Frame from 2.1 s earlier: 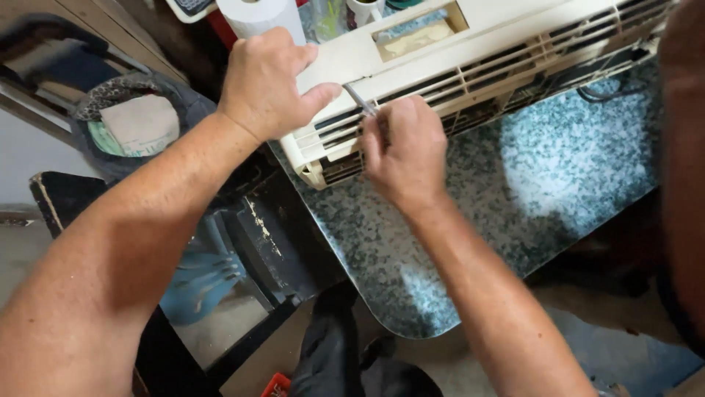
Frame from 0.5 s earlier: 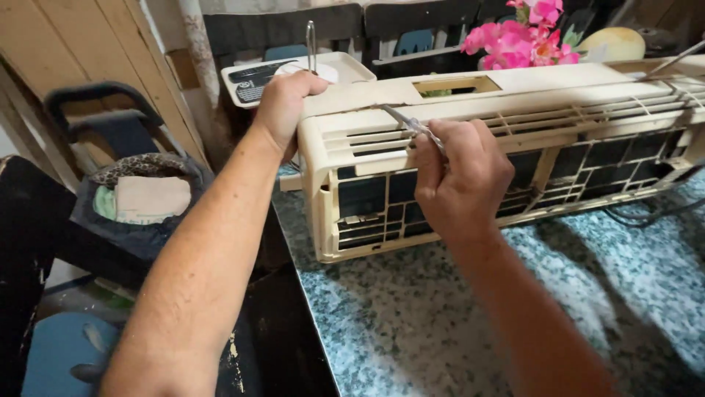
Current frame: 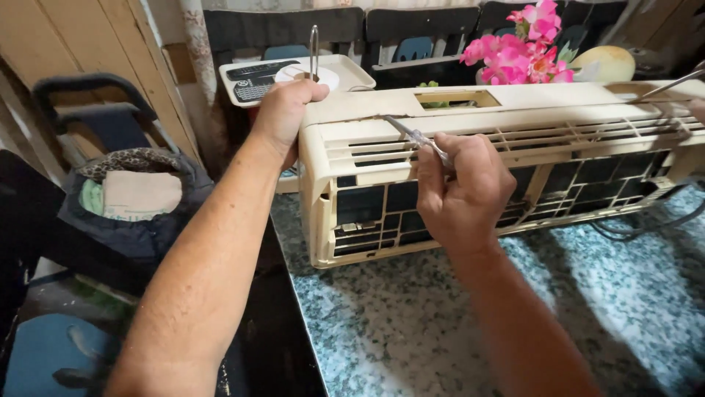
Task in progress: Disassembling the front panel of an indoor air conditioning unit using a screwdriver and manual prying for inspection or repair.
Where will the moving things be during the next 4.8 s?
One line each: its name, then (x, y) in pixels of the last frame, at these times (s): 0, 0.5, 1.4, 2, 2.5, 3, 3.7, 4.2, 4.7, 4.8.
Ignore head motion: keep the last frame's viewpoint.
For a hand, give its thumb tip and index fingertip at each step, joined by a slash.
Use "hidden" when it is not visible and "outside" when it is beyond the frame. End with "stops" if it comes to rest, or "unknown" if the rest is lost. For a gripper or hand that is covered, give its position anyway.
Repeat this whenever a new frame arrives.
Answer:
cream indoor air conditioner unit: (523, 149) (518, 143) (535, 148) (543, 149) (519, 154) (521, 160) (531, 143) (533, 140) (538, 146) (539, 145)
clear-handled flat screwdriver: (420, 138) (417, 136) (428, 146) (437, 139) (486, 111) (472, 94) (478, 139) (475, 144) (476, 154) (476, 154)
left hand: (327, 93)/(323, 93) (327, 90)/(326, 92) (386, 122)/(373, 121) (390, 112)/(374, 122) (393, 114)/(369, 131) (392, 117)/(371, 122) (387, 109)/(376, 129) (393, 114)/(373, 130) (399, 120)/(373, 123) (398, 118)/(372, 121)
right hand: (427, 144)/(438, 143) (426, 147)/(435, 140) (431, 154)/(438, 147) (458, 141)/(457, 135) (505, 108)/(507, 109) (478, 81)/(480, 81) (487, 148)/(486, 133) (479, 155)/(481, 142) (483, 167)/(485, 153) (482, 170)/(486, 154)

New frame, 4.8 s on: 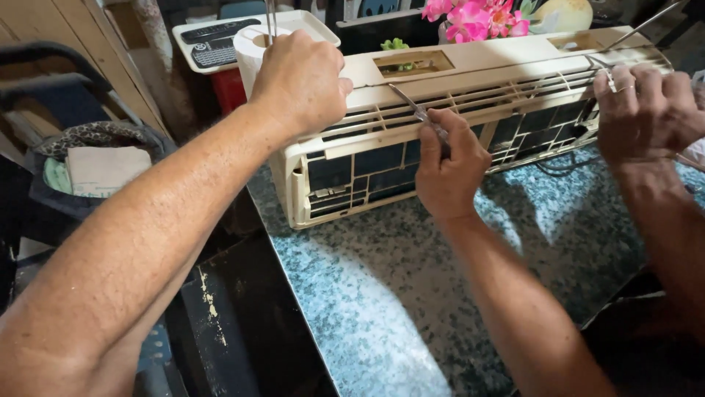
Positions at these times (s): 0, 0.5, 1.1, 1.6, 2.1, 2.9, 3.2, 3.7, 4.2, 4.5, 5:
cream indoor air conditioner unit: (476, 104) (480, 109) (472, 106) (466, 99) (448, 92) (460, 90) (460, 89) (454, 87) (455, 91) stops
clear-handled flat screwdriver: (422, 115) (421, 120) (418, 113) (415, 96) (401, 81) (407, 93) (401, 90) (403, 92) (401, 97) stops
left hand: (350, 83)/(327, 86) (351, 86)/(326, 90) (345, 81)/(321, 98) (354, 84)/(327, 56) (359, 85)/(332, 76) (357, 88)/(333, 88) (359, 89)/(333, 88) (356, 90)/(333, 86) (359, 91)/(333, 84) (361, 93)/(333, 80) (364, 94)/(336, 78)
right hand: (426, 129)/(430, 114) (424, 135)/(433, 117) (421, 127)/(428, 112) (422, 99)/(424, 104) (405, 84)/(440, 85) (405, 89)/(440, 100) (402, 89)/(435, 107) (406, 94)/(440, 98) (406, 95)/(436, 107) (400, 95)/(436, 109) (403, 96)/(436, 114)

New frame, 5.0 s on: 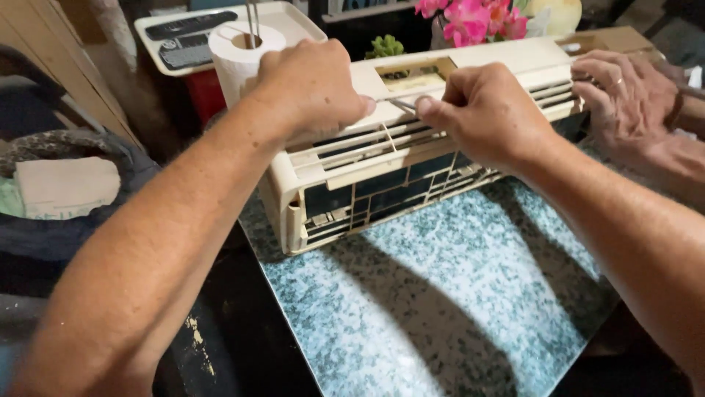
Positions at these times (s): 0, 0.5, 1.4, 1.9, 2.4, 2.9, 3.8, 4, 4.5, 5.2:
cream indoor air conditioner unit: (479, 105) (476, 104) (478, 128) (545, 120) (582, 119) (580, 131) (589, 132) (587, 132) (588, 113) (579, 113)
clear-handled flat screwdriver: (412, 107) (402, 105) (391, 93) (416, 105) (428, 146) (418, 150) (417, 158) (412, 162) (435, 151) (438, 121)
left hand: (373, 102)/(339, 83) (370, 101)/(336, 80) (375, 107)/(343, 83) (393, 108)/(371, 102) (400, 133)/(380, 114) (391, 137)/(376, 117) (395, 144)/(376, 106) (397, 141)/(375, 104) (396, 140)/(370, 108) (402, 147)/(370, 112)
right hand: (415, 103)/(456, 126) (409, 107)/(446, 123) (392, 89)/(442, 69) (430, 92)/(458, 89) (443, 163)/(442, 163) (433, 171)/(430, 174) (418, 172)/(421, 178) (417, 171)/(421, 177) (441, 165)/(444, 167) (449, 129)/(459, 142)

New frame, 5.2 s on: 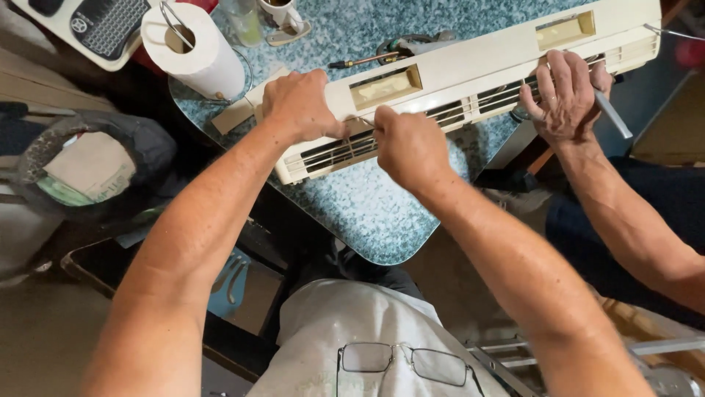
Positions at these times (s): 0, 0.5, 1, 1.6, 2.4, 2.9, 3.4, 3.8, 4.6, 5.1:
cream indoor air conditioner unit: (465, 87) (467, 78) (470, 84) (465, 81) (459, 79) (460, 81) (459, 84) (463, 80) (459, 69) (455, 62)
clear-handled flat screwdriver: (371, 124) (363, 122) (366, 130) (383, 124) (372, 122) (374, 125) (382, 137) (403, 136) (436, 95) (429, 94)
left hand: (352, 136)/(321, 101) (346, 134)/(317, 94) (346, 131)/(318, 94) (344, 127)/(315, 95) (347, 130)/(314, 98) (350, 116)/(332, 79) (342, 107)/(351, 115) (343, 106)/(344, 114) (345, 101)/(343, 104) (346, 108)/(336, 78)
right hand: (379, 127)/(386, 140) (367, 136)/(370, 136) (365, 138)/(367, 138) (382, 134)/(389, 133) (372, 134)/(378, 133) (374, 134)/(379, 134) (384, 146)/(388, 148) (407, 146)/(409, 146) (448, 96)/(451, 103) (429, 107)/(439, 109)

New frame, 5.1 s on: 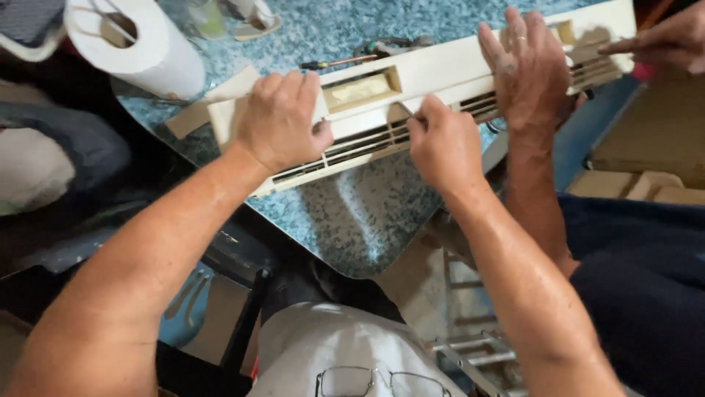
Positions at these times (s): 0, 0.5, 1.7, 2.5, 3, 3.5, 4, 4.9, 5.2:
clear-handled flat screwdriver: (411, 114) (406, 124) (410, 111) (416, 107) (417, 99) (416, 103) (409, 97) (396, 123) (384, 122)
left hand: (322, 125)/(311, 92) (319, 124)/(312, 82) (321, 126)/(311, 93) (327, 129)/(315, 79) (327, 132)/(315, 81) (328, 136)/(314, 85) (329, 139)/(313, 87) (331, 129)/(313, 77) (329, 127)/(311, 78)
right hand: (411, 127)/(421, 129) (404, 132)/(408, 135) (418, 114)/(424, 122) (426, 108)/(435, 114) (432, 97)/(437, 100) (437, 95)/(442, 100) (429, 89)/(433, 97) (406, 124)/(402, 120) (396, 129)/(398, 131)

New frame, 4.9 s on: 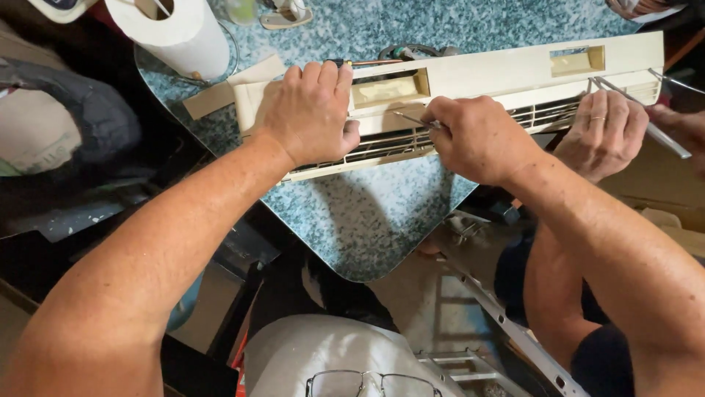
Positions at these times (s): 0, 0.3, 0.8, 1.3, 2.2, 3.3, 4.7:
cream indoor air conditioner unit: (468, 96) (469, 92) (472, 91) (476, 91) (468, 91) (474, 87) (471, 71)
clear-handled flat screwdriver: (424, 124) (412, 122) (395, 121) (400, 115) (405, 101) (406, 93) (393, 109)
right hand: (435, 126)/(430, 121) (424, 130)/(425, 132) (400, 137)/(403, 138) (407, 126)/(417, 134) (418, 101)/(420, 107) (419, 86)/(426, 93) (400, 119)/(408, 125)

